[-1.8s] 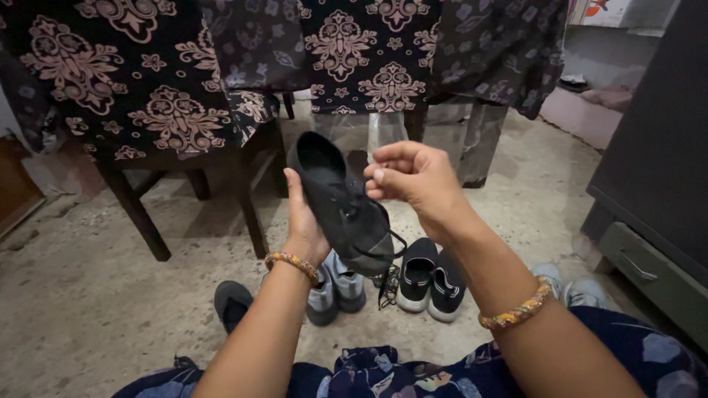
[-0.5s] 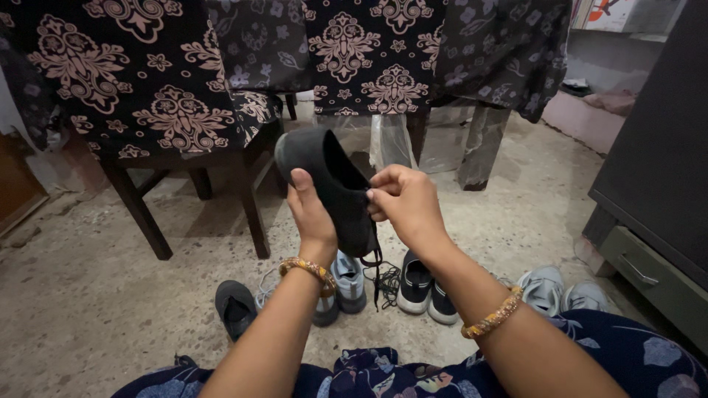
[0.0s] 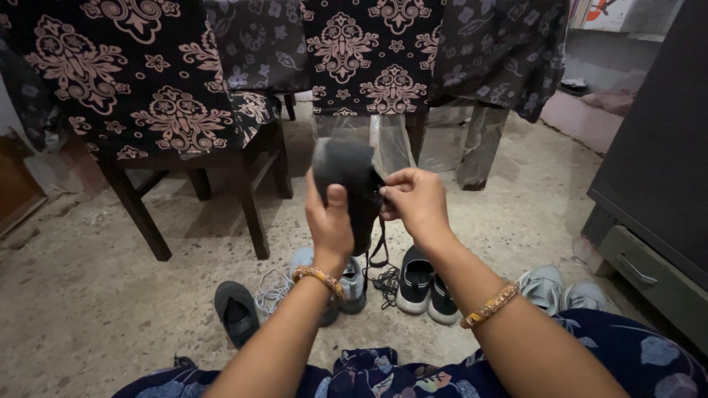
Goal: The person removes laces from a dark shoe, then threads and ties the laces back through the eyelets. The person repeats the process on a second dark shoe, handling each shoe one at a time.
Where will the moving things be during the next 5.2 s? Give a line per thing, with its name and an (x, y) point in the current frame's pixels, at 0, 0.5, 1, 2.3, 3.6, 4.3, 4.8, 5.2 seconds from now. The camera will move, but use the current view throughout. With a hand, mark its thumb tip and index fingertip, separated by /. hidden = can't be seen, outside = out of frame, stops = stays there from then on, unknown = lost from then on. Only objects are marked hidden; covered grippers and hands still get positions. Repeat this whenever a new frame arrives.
dark canvas shoe with grey toe cap: (348, 190) (375, 185) (378, 187) (364, 190) (346, 215) (348, 225) stops
black shoelace: (379, 243) (385, 242) (386, 242) (378, 246) (398, 185) (414, 186) (372, 223) (382, 230)
left hand: (336, 188)/(332, 160) (372, 201)/(348, 156) (374, 201)/(350, 153) (356, 193)/(341, 154) (293, 174)/(332, 175) (300, 180)/(341, 193) stops
right hand: (384, 188)/(384, 183) (397, 190)/(388, 186) (392, 184)/(397, 181) (384, 195)/(378, 192) (468, 151)/(457, 157) (534, 144)/(526, 144) (372, 220)/(372, 217) (378, 213)/(376, 212)

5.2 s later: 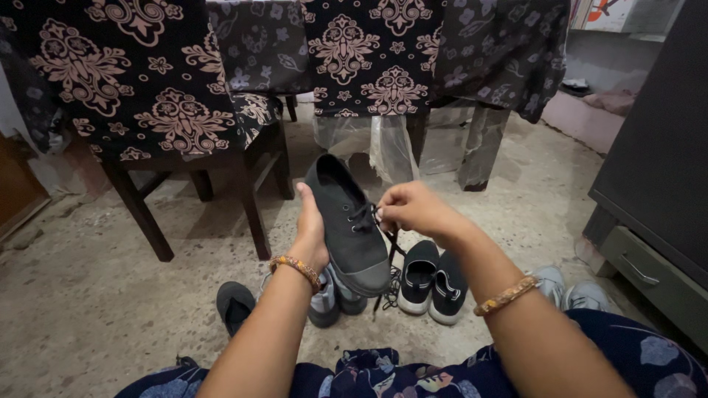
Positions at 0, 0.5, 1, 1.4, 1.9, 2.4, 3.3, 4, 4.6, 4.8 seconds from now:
dark canvas shoe with grey toe cap: (347, 226) (329, 219) (329, 219) (340, 220) (344, 223) (346, 226) (352, 243) stops
black shoelace: (385, 230) (400, 174) (418, 184) (384, 228) (381, 236) (376, 242) (381, 257) (383, 261) stops
left hand: (299, 183)/(342, 192) (273, 186)/(298, 191) (276, 188)/(305, 200) (292, 180)/(327, 185) (299, 177)/(324, 189) (307, 177)/(340, 195) (329, 182)/(360, 203) (335, 183)/(365, 214) stops
right hand: (381, 213)/(379, 212) (485, 119)/(475, 119) (532, 110)/(526, 108) (383, 174)/(377, 174) (363, 204)/(360, 205) (366, 219)/(359, 220) (365, 228)/(359, 233) stops

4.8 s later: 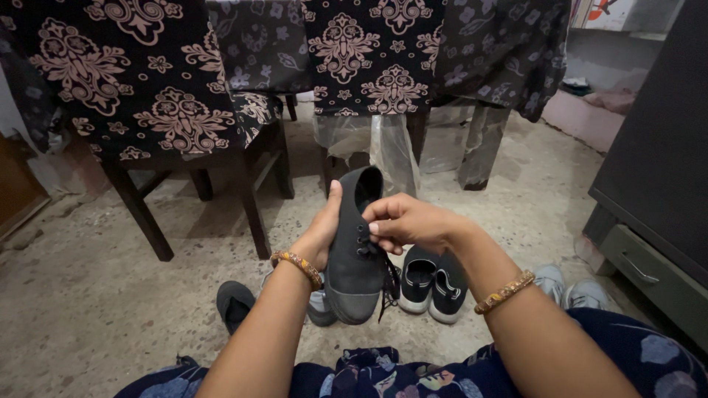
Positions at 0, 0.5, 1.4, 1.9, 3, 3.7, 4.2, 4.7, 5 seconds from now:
dark canvas shoe with grey toe cap: (354, 247) (354, 245) (355, 244) (351, 244) (304, 209) (331, 194) (390, 240) (382, 305) (389, 307)
black shoelace: (385, 261) (384, 259) (382, 257) (383, 255) (408, 161) (328, 217) (390, 238) (379, 311) (384, 317)
light blue sneaker: (320, 305) (320, 305) (320, 305) (320, 305) (320, 305) (320, 305) (320, 305) (332, 245) (334, 237)
light blue sneaker: (354, 296) (354, 296) (354, 296) (354, 296) (354, 296) (354, 296) (352, 232) (354, 252) (358, 245)
left hand: (334, 182)/(366, 210) (331, 182)/(365, 208) (329, 182)/(364, 209) (324, 181)/(362, 206) (260, 192)/(262, 191) (258, 182)/(291, 177) (356, 250)/(353, 259) (356, 298)/(365, 281) (360, 293)/(372, 279)
right hand: (369, 229)/(362, 234) (364, 226)/(356, 229) (365, 219)/(364, 213) (362, 221)/(365, 216) (536, 82)/(527, 80) (377, 218)/(375, 193) (403, 208)/(404, 195) (391, 276)/(390, 264) (394, 274)/(394, 262)

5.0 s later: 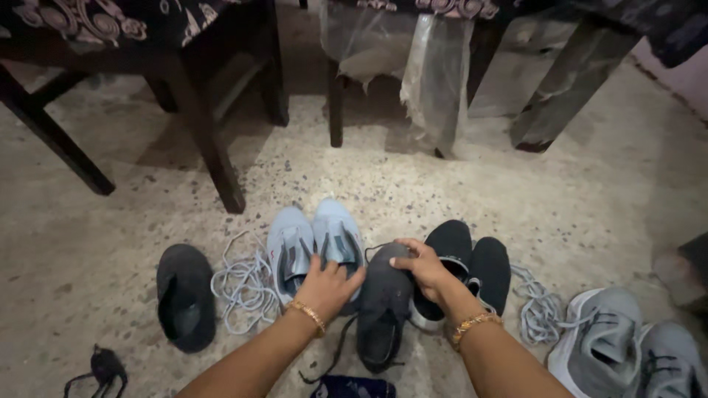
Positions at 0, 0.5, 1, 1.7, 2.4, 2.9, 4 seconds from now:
dark canvas shoe with grey toe cap: (383, 306) (369, 323) (358, 310) (355, 321) stops
black shoelace: (376, 314) (362, 323) (360, 305) (360, 320) (357, 319) (369, 322) (361, 332)
light blue sneaker: (291, 254) (273, 257) stops
light blue sneaker: (338, 245) (314, 233) (304, 233) stops
left hand: (346, 287)/(362, 269) (337, 272)/(342, 260) (345, 307)/(341, 303) (349, 322)/(337, 317) (346, 313)/(342, 309) (359, 327)/(346, 315) (358, 334)/(348, 323)
right hand: (391, 261)/(391, 243) (379, 290)/(386, 266) (369, 308)/(383, 312) (369, 320)/(380, 315) (365, 317)/(376, 318) (368, 311)/(367, 310) (354, 322)/(360, 318)

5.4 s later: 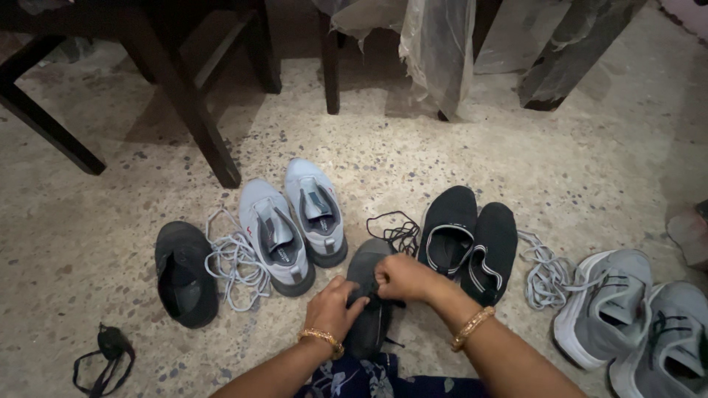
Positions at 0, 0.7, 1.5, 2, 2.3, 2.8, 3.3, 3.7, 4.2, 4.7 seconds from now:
black shoelace: (376, 295) (381, 295) (372, 293) (375, 289) (371, 257) (376, 248) (381, 258) (375, 269) stops
left hand: (366, 301)/(357, 288) (366, 301)/(357, 289) (345, 289)/(345, 285) (357, 284)/(345, 290) (360, 239)/(360, 252) (362, 244)/(367, 240) (377, 262)/(376, 249) (370, 264)/(372, 254) (370, 270)/(365, 264) (366, 278)/(368, 276)
right hand: (384, 290)/(388, 284) (382, 291)/(382, 286) (398, 304)/(405, 300) (398, 292)/(404, 293) (384, 239)/(380, 250) (385, 250)/(374, 253) (384, 255)/(383, 249) (380, 264)/(371, 260) (379, 258)/(376, 264) (381, 271)/(377, 263)

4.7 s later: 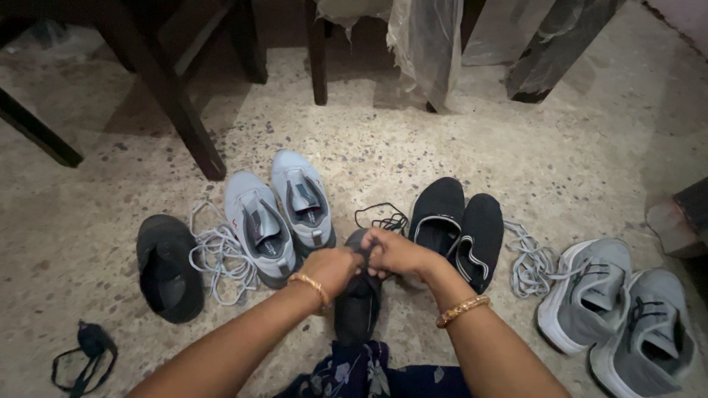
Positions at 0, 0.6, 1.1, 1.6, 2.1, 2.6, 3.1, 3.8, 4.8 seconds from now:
black shoelace: (364, 265) (361, 278) (360, 280) (361, 281) (364, 288) (362, 284) (362, 282) stops
left hand: (355, 269)/(357, 267) (360, 271)/(359, 276) (340, 268)/(338, 266) (332, 290)/(325, 291) (356, 295)/(340, 277) (354, 280)/(346, 276) (340, 275)/(334, 281) (351, 265)/(345, 279) (352, 263)/(345, 280)
right hand: (370, 263)/(366, 254) (368, 278)/(376, 277) (384, 281)/(391, 282) (396, 288)/(400, 282) (383, 299)/(394, 296) (372, 287)/(388, 292) (388, 291)/(395, 300) (379, 265)/(381, 268) (386, 267)/(383, 266)

